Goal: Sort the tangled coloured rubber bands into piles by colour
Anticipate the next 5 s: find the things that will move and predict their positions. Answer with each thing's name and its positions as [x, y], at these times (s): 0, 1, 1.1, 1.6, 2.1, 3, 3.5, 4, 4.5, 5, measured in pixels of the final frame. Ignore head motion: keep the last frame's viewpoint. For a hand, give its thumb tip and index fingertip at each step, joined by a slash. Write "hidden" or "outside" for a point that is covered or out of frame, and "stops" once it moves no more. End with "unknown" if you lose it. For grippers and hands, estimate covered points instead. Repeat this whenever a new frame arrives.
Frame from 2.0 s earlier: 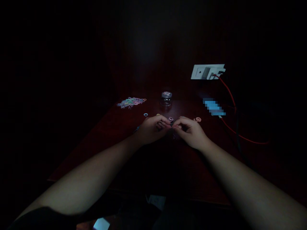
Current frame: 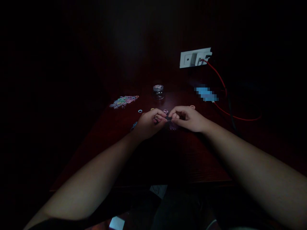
purple rubber band: [169, 121] [168, 123] [167, 122] [167, 122] [167, 122] [169, 121] [170, 122] [175, 118] [176, 122] [175, 122]
left hand: [166, 121]/[165, 117] [165, 122]/[165, 123] [165, 122]/[166, 123] [164, 121]/[165, 122] [164, 121]/[165, 122] [164, 121]/[163, 122] [159, 118]/[158, 120] [161, 121]/[160, 122] [167, 129]/[171, 128] [167, 131]/[172, 128]
right hand: [171, 121]/[170, 119] [171, 123]/[171, 124] [171, 124]/[171, 124] [170, 125]/[171, 125] [170, 125]/[171, 125] [174, 123]/[174, 123] [175, 124]/[177, 123] [180, 119]/[180, 120] [180, 123]/[180, 123] [180, 124]/[181, 125]

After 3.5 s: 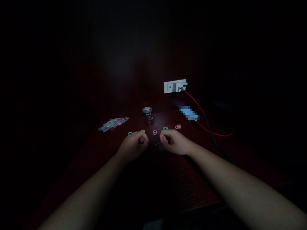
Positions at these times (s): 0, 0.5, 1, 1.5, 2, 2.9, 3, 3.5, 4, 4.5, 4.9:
purple rubber band: [158, 144] [163, 139] [164, 143] [164, 143] [162, 146] [164, 144] [164, 144] hidden hidden hidden hidden
left hand: [148, 141]/[147, 143] [150, 143]/[150, 144] [156, 152]/[160, 150] [157, 154]/[161, 150] [157, 154]/[161, 151] [156, 153]/[162, 149] [156, 153]/[161, 149] [156, 153]/[161, 149] [157, 155]/[163, 149] [158, 156]/[164, 149] [155, 155]/[160, 151]
right hand: [164, 145]/[165, 144] [168, 140]/[168, 140] [169, 143]/[169, 144] [168, 145]/[169, 145] [167, 148]/[168, 148] [168, 144]/[166, 144] [168, 144]/[165, 144] [167, 142]/[166, 143] [166, 146]/[165, 145] [165, 146]/[163, 145] [165, 142]/[163, 143]

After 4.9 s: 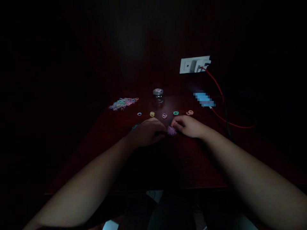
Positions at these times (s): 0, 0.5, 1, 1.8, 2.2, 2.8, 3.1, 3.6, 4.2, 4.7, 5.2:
light purple rubber band: hidden hidden hidden hidden [125, 105] [170, 114] [169, 115] [170, 117] stops
left hand: [164, 136]/[169, 133] [165, 135]/[171, 133] [124, 116]/[122, 113] [124, 112]/[122, 108] [126, 105]/[125, 104] [169, 116]/[169, 111] [166, 118]/[167, 113] [168, 118]/[170, 114] [167, 118]/[169, 115] [168, 119]/[170, 117] [167, 120]/[171, 119]
right hand: [175, 125]/[172, 127] [176, 123]/[171, 124] [175, 121]/[171, 123] [176, 116]/[173, 117] [175, 118]/[172, 118] [173, 116]/[171, 116] [172, 117]/[170, 119] [172, 118]/[170, 120] [172, 118]/[172, 121] [171, 118]/[172, 121] [172, 120]/[173, 123]

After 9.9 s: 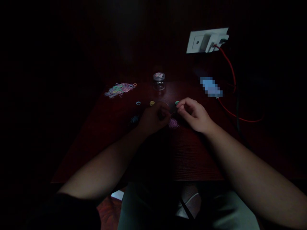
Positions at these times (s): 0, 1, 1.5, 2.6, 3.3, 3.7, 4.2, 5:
light purple rubber band: [174, 113] [174, 113] [174, 119] [172, 116] [171, 115] [171, 115] [171, 113] [174, 116]
left hand: [169, 117]/[168, 110] [169, 116]/[166, 112] [172, 120]/[163, 120] [168, 118]/[160, 120] [168, 116]/[158, 121] [167, 116]/[157, 121] [166, 114]/[157, 119] [171, 118]/[161, 121]
right hand: [178, 111]/[177, 110] [178, 110]/[179, 111] [175, 119]/[179, 118] [174, 117]/[177, 118] [174, 116]/[177, 117] [174, 114]/[176, 116] [173, 113]/[176, 115] [178, 115]/[179, 117]

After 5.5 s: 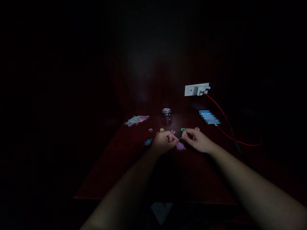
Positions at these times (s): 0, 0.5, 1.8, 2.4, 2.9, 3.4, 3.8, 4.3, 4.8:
left hand: [177, 141]/[170, 143] [175, 139]/[171, 139] [176, 139]/[175, 141] [176, 140]/[175, 142] stops
right hand: [182, 139]/[185, 140] [181, 141]/[182, 144] [181, 135]/[182, 138] [180, 138]/[177, 137] [180, 140]/[179, 141] stops

